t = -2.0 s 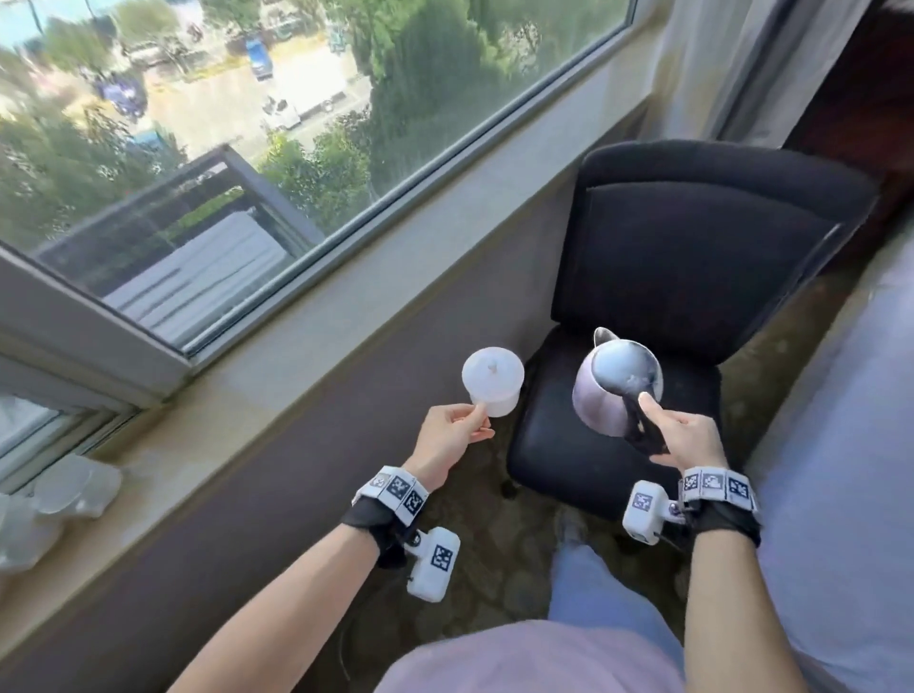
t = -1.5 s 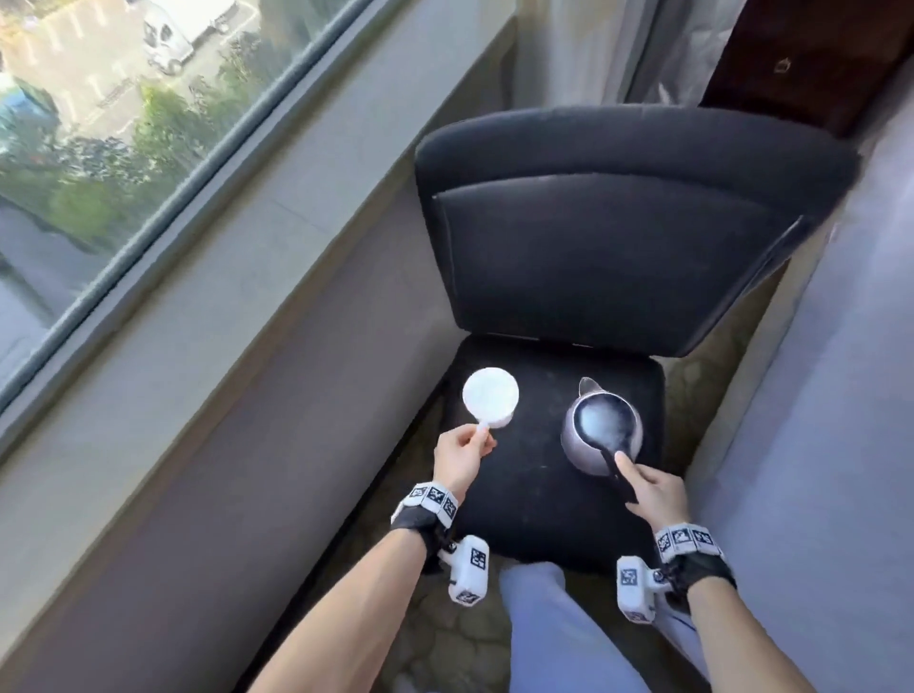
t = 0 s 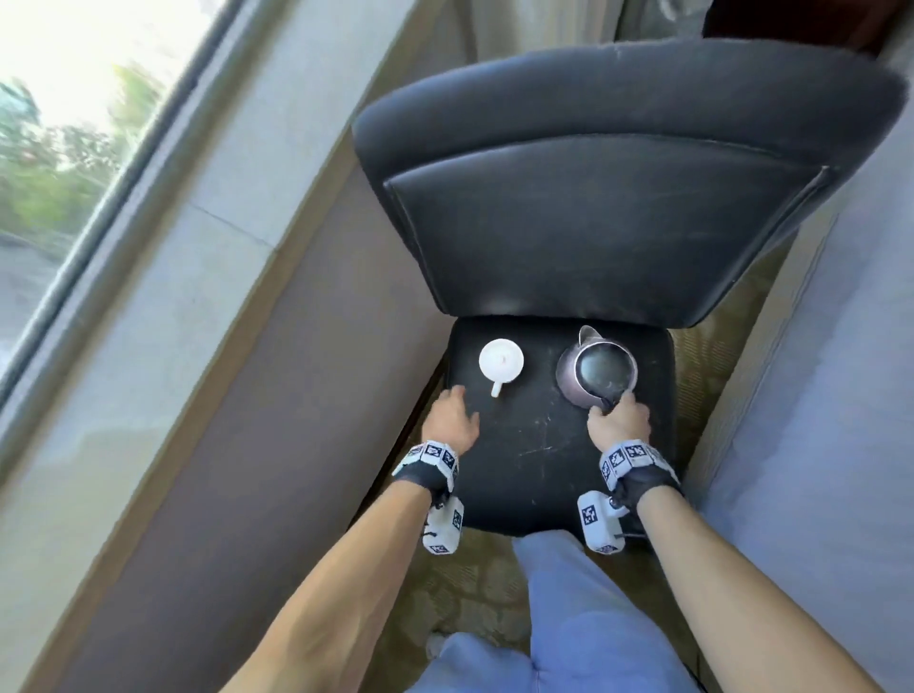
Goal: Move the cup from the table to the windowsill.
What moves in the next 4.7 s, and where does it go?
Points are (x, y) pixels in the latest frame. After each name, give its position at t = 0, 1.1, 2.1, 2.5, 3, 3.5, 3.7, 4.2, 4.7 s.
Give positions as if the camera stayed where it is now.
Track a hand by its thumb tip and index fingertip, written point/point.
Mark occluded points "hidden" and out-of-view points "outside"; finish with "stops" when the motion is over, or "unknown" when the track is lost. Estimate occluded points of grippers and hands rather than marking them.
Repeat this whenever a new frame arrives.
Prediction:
left hand: (474, 416)/(459, 394) outside outside outside outside outside outside outside outside
right hand: (596, 412)/(618, 397) outside outside outside outside outside outside outside outside

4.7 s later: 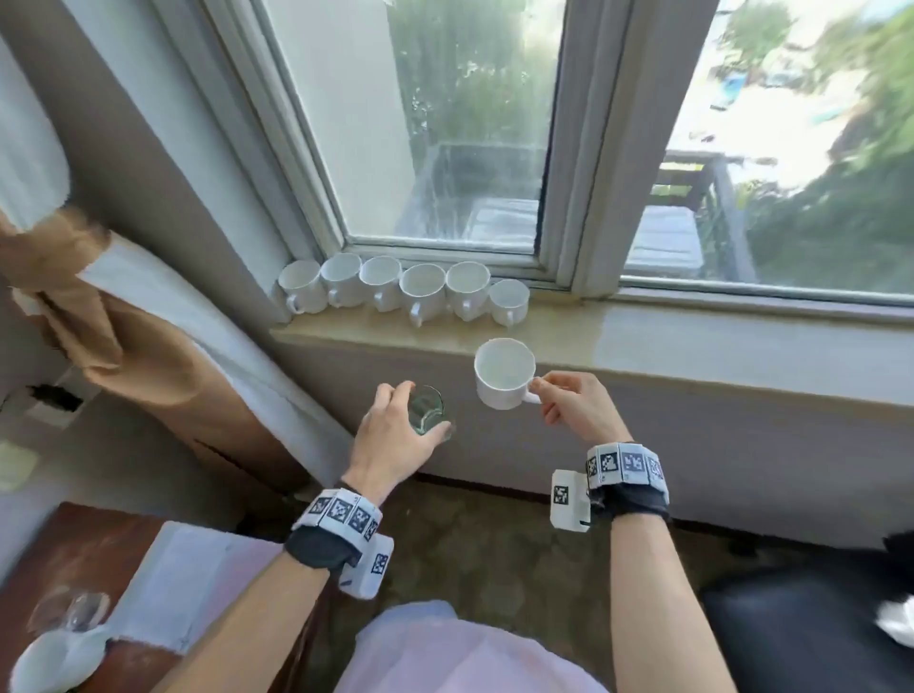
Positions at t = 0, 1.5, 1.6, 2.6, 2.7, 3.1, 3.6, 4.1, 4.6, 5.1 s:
white mug: (504, 373) (559, 292) stops
green glass tumbler: (424, 410) (501, 324) (502, 322) (501, 321) (500, 318) (491, 324) stops
left hand: (451, 423)/(414, 385) (500, 332)/(494, 295) (502, 330)/(496, 291) (503, 327)/(497, 303) (500, 318)/(493, 295) (389, 317)/(358, 278) outside outside outside outside
right hand: (536, 383)/(539, 405) (562, 313)/(552, 328) (560, 311)/(551, 326) (554, 304)/(550, 323) (565, 296)/(564, 313) (450, 249)/(457, 225) (236, 515)/(225, 458) (162, 621)/(159, 571) (80, 659)/(100, 611) (64, 638)/(94, 618)

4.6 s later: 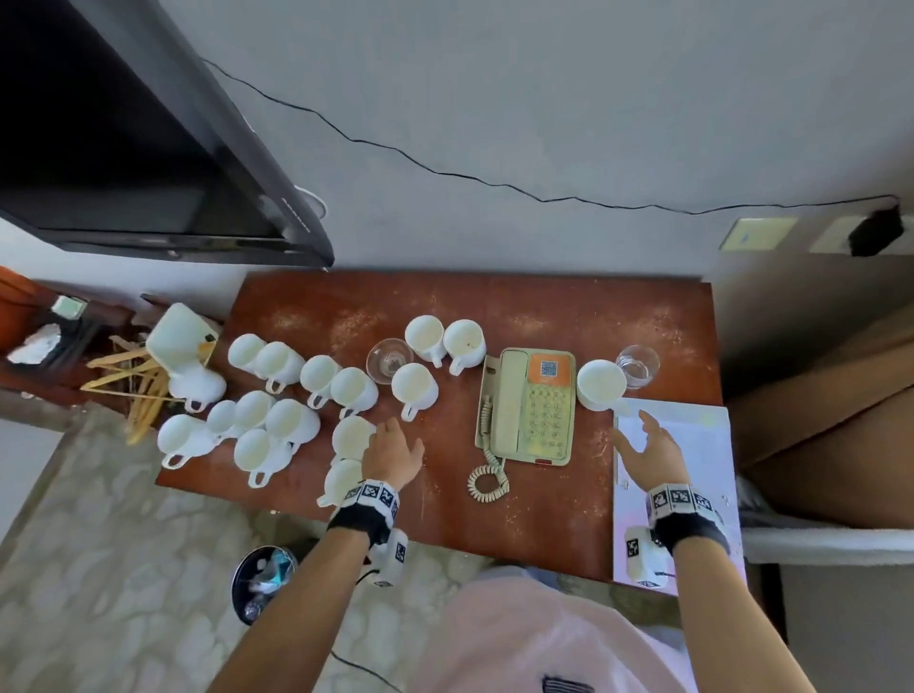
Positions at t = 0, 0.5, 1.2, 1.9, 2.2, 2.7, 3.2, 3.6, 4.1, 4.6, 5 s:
white mug: (600, 384) (600, 384) (603, 394) (769, 399) outside hidden hidden hidden hidden hidden hidden
white mug: (414, 387) (414, 387) (409, 390) (555, 363) (866, 533) hidden hidden hidden hidden hidden hidden
left hand: (418, 439)/(390, 421) (408, 390)/(406, 416) (402, 405)/(410, 418) (537, 378)/(532, 410) (802, 547)/(791, 586) unknown
right hand: (612, 432)/(642, 414) (617, 397)/(629, 401) (607, 408)/(606, 426) (793, 442)/(755, 460) outside unknown

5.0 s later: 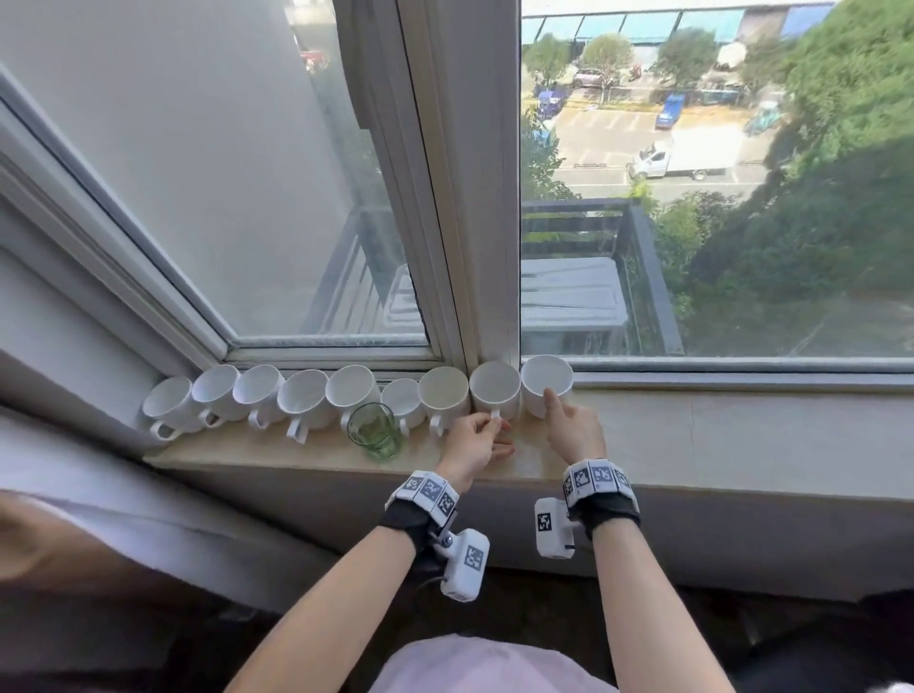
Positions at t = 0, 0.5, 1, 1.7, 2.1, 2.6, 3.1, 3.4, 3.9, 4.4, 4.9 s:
left hand: (499, 418)/(508, 428) (500, 410)/(500, 423) (333, 515)/(299, 472) outside outside outside outside outside outside outside outside
right hand: (548, 388)/(541, 420) (560, 395)/(565, 414) (380, 417)/(388, 400) outside outside outside outside outside outside outside outside

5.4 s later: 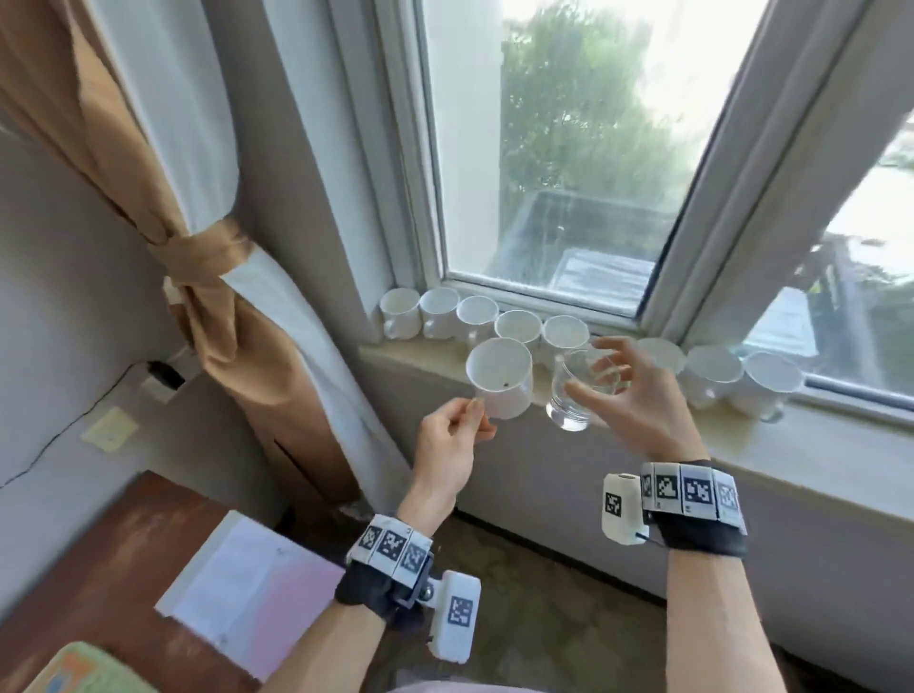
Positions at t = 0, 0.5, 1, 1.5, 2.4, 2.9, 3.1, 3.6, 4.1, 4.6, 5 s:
white mug with specks inside: (500, 377) (789, 438) (912, 435) (876, 407) (866, 393) (876, 393) (892, 393) outside hidden hidden hidden
clear glass tumbler: (583, 389) (897, 468) outside outside (897, 415) (907, 412) (907, 418) (907, 418) hidden hidden hidden
left hand: (479, 403)/(491, 419) (749, 458)/(756, 479) (879, 458)/(880, 480) (858, 440)/(861, 449) (836, 420)/(839, 443) (855, 419)/(831, 440) (861, 428)/(830, 423) (737, 474)/(702, 423) outside outside outside
right hand: (569, 388)/(592, 346) (882, 458)/outside outside outside (888, 417)/(908, 386) (898, 420)/outside outside (801, 439)/(804, 387) (413, 629)/(406, 533) outside outside

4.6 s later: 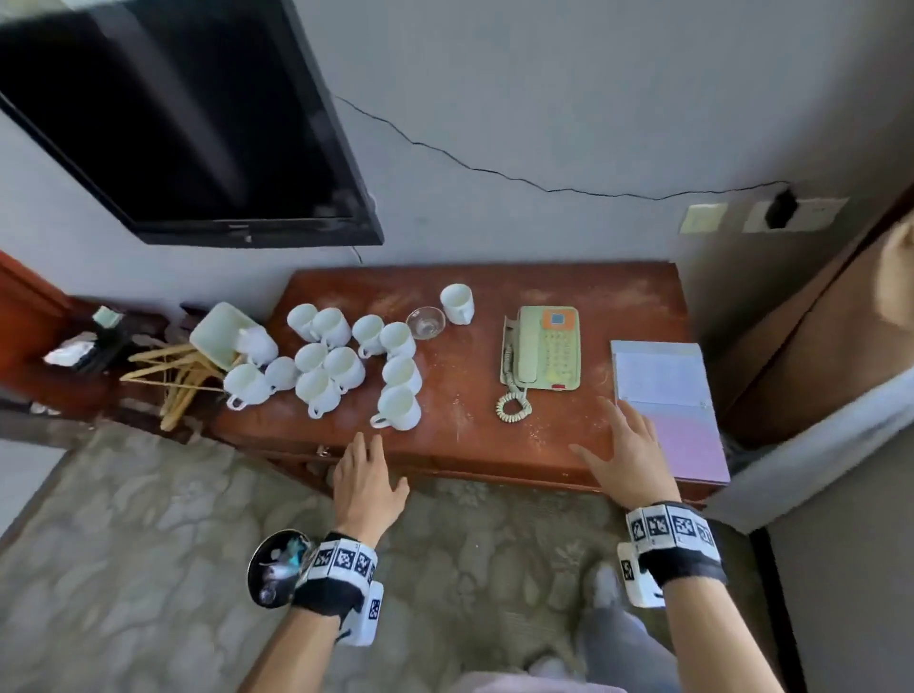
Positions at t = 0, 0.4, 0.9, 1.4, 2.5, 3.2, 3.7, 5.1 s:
white mug: (398, 407) (398, 407) (398, 407) (395, 404) (370, 328) (471, 265) (689, 346) hidden
white mug: (457, 303) (457, 303) (457, 303) (457, 303) (468, 287) (580, 255) (901, 404) hidden
left hand: (404, 475)/(373, 435) (376, 449)/(342, 426) (380, 420)/(366, 405) (381, 420)/(366, 422) (352, 341)/(356, 347) (456, 284)/(460, 286) (656, 373)/(661, 383) unknown
right hand: (572, 444)/(603, 397) (502, 355)/(518, 320) (474, 327)/(489, 303) (447, 315)/(465, 306) (460, 299)/(455, 300) (583, 260)/(566, 276) outside/(882, 459) unknown

